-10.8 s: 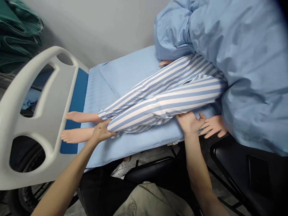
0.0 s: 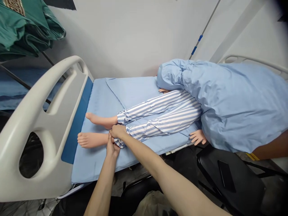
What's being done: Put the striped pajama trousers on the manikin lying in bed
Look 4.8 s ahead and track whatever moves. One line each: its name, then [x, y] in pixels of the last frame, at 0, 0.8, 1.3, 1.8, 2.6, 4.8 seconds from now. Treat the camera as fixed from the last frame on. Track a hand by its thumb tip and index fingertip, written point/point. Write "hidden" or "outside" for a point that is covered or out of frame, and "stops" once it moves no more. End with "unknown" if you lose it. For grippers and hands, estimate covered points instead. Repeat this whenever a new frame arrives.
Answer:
left hand: [111, 133]/[116, 131] [106, 147]/[107, 144] [92, 114]/[91, 114] unknown

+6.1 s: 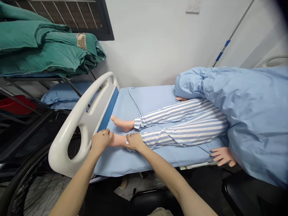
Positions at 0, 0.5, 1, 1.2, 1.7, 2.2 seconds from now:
right hand: [121, 145]/[128, 138] [120, 142]/[128, 137] [121, 137]/[127, 136] [121, 137]/[128, 138] [119, 141]/[128, 138] [124, 150]/[129, 138]

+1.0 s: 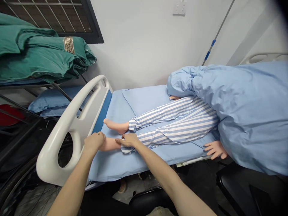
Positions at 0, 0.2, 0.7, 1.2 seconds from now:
right hand: [115, 141]/[122, 139] [115, 141]/[123, 141] [114, 145]/[124, 141] [119, 153]/[124, 141]

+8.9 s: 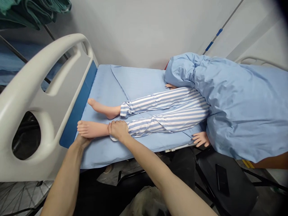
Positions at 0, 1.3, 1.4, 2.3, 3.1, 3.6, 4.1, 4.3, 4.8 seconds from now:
left hand: [83, 125]/[83, 125] [97, 133]/[96, 136] [96, 134]/[95, 136] [114, 138]/[112, 137] unknown
right hand: [111, 127]/[114, 128] [109, 131]/[111, 125] [109, 128]/[112, 124] [151, 128]/[155, 117] [152, 132]/[154, 118] [152, 132]/[154, 117] [152, 110]/[152, 112] [137, 91]/[140, 96] [131, 83]/[136, 89]

